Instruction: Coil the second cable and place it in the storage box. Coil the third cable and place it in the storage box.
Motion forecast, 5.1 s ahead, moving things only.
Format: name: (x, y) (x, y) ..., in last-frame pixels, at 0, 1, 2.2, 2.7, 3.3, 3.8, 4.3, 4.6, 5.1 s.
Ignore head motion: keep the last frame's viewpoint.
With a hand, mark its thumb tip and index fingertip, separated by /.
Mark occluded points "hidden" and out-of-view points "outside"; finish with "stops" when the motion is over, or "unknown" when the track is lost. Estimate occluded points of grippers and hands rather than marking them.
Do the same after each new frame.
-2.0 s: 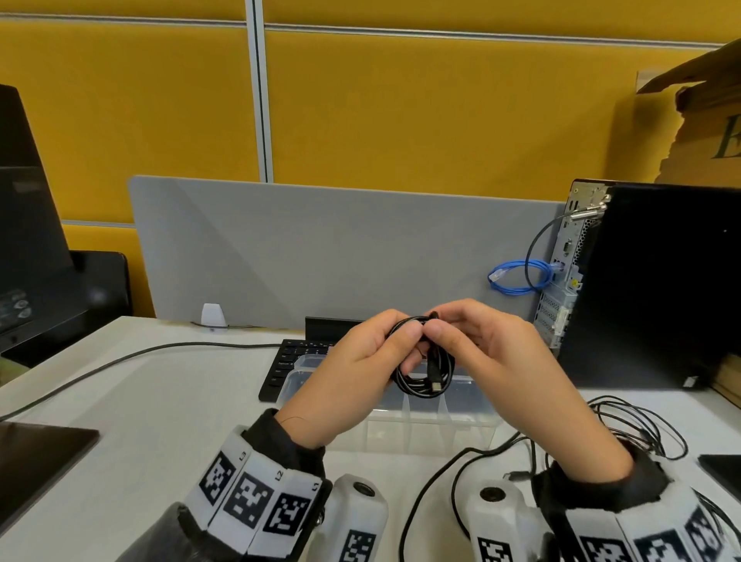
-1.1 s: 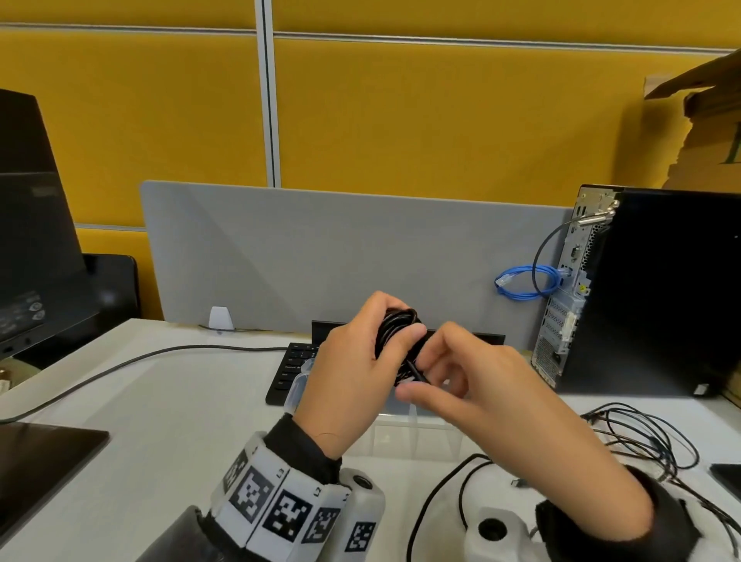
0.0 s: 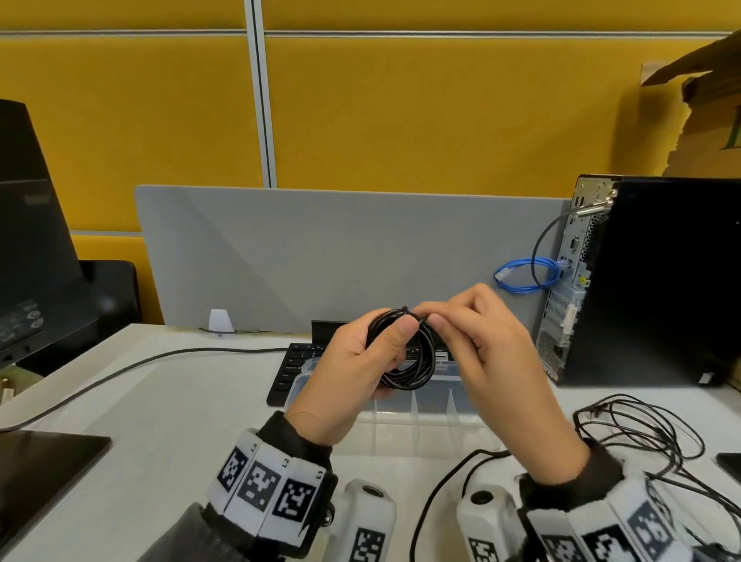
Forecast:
small coiled black cable: (402, 349) (394, 362) (356, 391) (355, 421) stops
long thick black cable: (449, 475) (449, 475) (449, 475) (449, 475) (481, 483) (505, 433) (568, 300) (522, 288) (559, 157)
tangle of thin black cables: (639, 438) (639, 438) (639, 438) (639, 438) (639, 438) (639, 438) (648, 490) (653, 480) outside
left hand: (411, 315)/(415, 352) (416, 342)/(413, 338) (334, 393)/(333, 371) (334, 424)/(333, 409) (399, 432)/(394, 422) (446, 448)/(454, 462) (375, 292)/(364, 325) (312, 261)/(339, 273) (254, 227)/(277, 241)
right hand: (429, 315)/(406, 311) (401, 343)/(387, 333) (355, 369)/(353, 363) (354, 375)/(358, 374) (492, 476)/(490, 454) (483, 409)/(475, 401) (648, 288)/(639, 288) (617, 319)/(626, 334) (738, 192)/(691, 210)

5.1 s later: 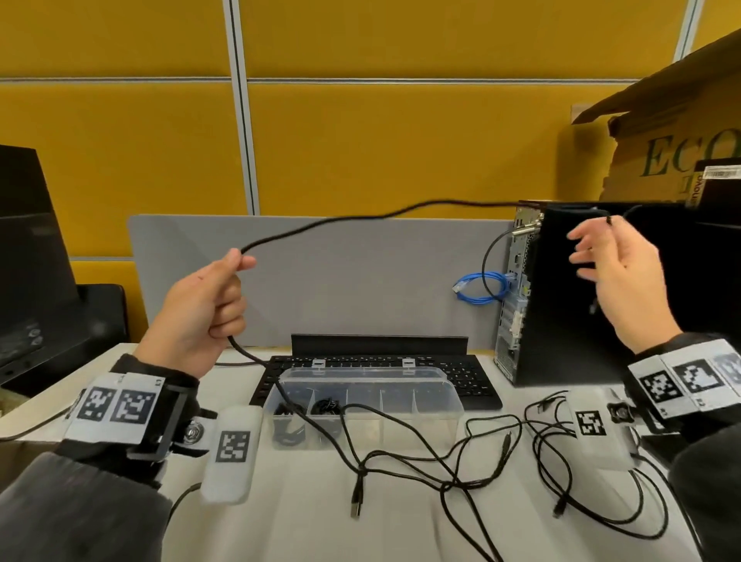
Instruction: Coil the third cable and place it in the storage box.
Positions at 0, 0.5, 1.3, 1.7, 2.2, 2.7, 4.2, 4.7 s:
long thick black cable: (417, 206) (397, 311) (436, 307) (424, 296) (416, 303) (417, 251) (374, 290) (310, 300)
left hand: (234, 251)/(252, 262) (347, 294)/(370, 306) (358, 362)/(355, 385) (397, 314)/(389, 346) (400, 304)/(402, 337) (278, 279)/(275, 306) (326, 279)/(347, 297) (328, 274)/(351, 246)
right hand: (599, 219)/(570, 232) (432, 319)/(472, 204) (600, 239)/(586, 233) (446, 293)/(446, 323) (427, 336)/(424, 294) (593, 288)/(574, 297) (387, 319)/(384, 278) (352, 345)/(345, 343)

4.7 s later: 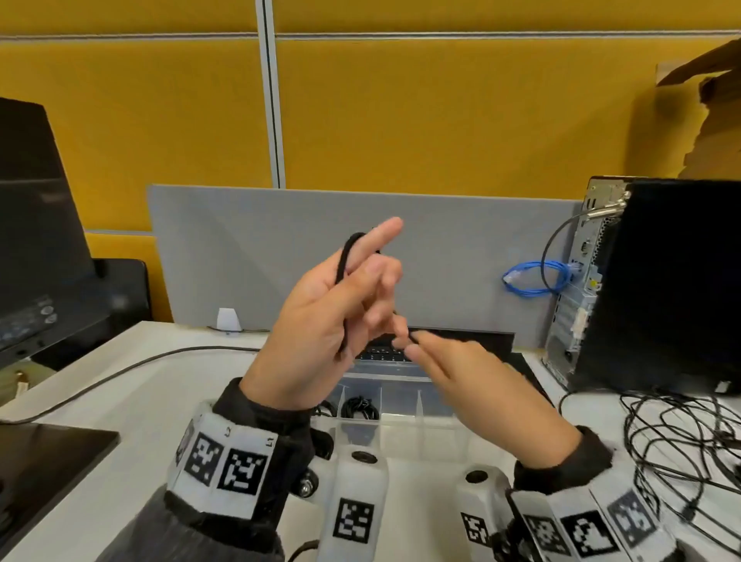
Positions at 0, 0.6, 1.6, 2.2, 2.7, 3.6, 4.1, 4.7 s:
long thick black cable: (353, 290) (432, 328) (403, 352) (360, 268) (342, 236) (401, 335) (331, 286) (385, 323)
left hand: (382, 259)/(410, 223) (438, 319)/(459, 375) (424, 315)/(437, 381) (243, 243)/(257, 269) (191, 236)/(218, 258) (443, 345)/(403, 369) (252, 242)/(225, 280) (416, 318)/(401, 324)
right hand: (400, 347)/(388, 341) (465, 281)/(445, 273) (433, 316)/(418, 312) (510, 321)/(538, 355) (576, 326)/(581, 321) (416, 356)/(431, 379) (570, 322)/(597, 343) (418, 329)/(413, 349)

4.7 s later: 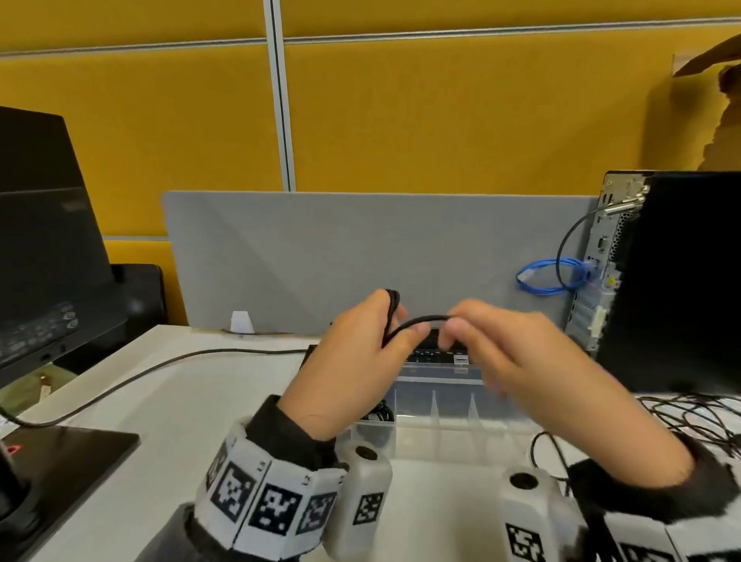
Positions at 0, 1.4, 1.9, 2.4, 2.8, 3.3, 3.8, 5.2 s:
long thick black cable: (401, 324) (349, 268) (372, 318) (398, 315) (387, 297) (291, 281) (244, 284) (468, 387)
left hand: (431, 319)/(416, 325) (231, 233)/(235, 280) (311, 269)/(304, 314) (405, 309)/(403, 344) (397, 275)/(421, 257) (325, 293)/(304, 260) (271, 282)/(243, 264) (506, 422)/(506, 434)
right hand: (434, 330)/(430, 350) (583, 331)/(579, 301) (573, 312)/(529, 289) (486, 317)/(486, 349) (418, 377)/(415, 387) (488, 371)/(495, 401) (490, 403)/(499, 421) (514, 269)/(508, 253)

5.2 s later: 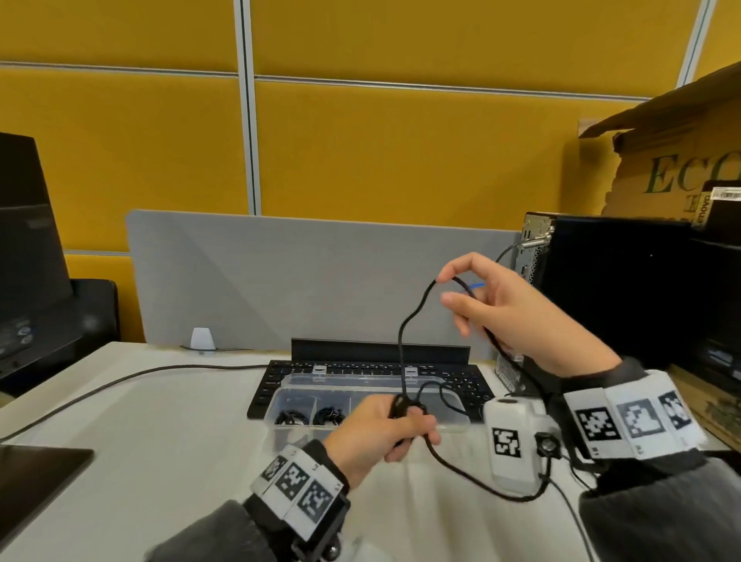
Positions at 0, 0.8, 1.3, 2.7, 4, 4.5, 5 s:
long thick black cable: (405, 388) (434, 420) (372, 363) (352, 299) (258, 290) (270, 292) (398, 370)
left hand: (436, 417)/(436, 427) (463, 450)/(460, 452) (384, 378)/(369, 378) (358, 301)/(367, 325) (258, 271)/(251, 295) (271, 270)/(271, 298) (410, 343)/(409, 372)
right hand: (439, 292)/(436, 280) (455, 298)/(443, 292) (520, 315)/(515, 324) (435, 315)/(409, 327) (527, 327)/(533, 342) (541, 324)/(542, 328) (424, 305)/(403, 286)

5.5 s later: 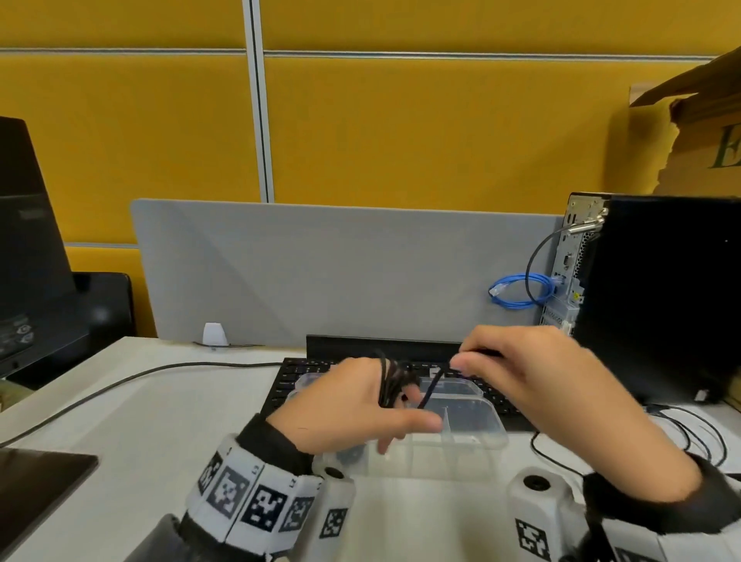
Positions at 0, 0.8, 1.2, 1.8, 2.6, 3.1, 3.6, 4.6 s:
long thick black cable: (401, 385) (156, 275) (174, 276) (407, 331) (211, 296) (318, 310) (346, 330) (399, 341)
left hand: (445, 414)/(420, 412) (166, 253)/(174, 283) (180, 260)/(197, 277) (398, 293)/(457, 319) (253, 282)/(234, 319) (355, 310)/(325, 343) (396, 340)/(377, 345) (421, 336)/(458, 338)
right hand: (447, 356)/(455, 367) (605, 359)/(645, 373) (593, 402)/(628, 342) (427, 331)/(400, 337) (595, 353)/(609, 371) (510, 356)/(506, 304) (443, 361)/(433, 383) (436, 337)/(411, 337)

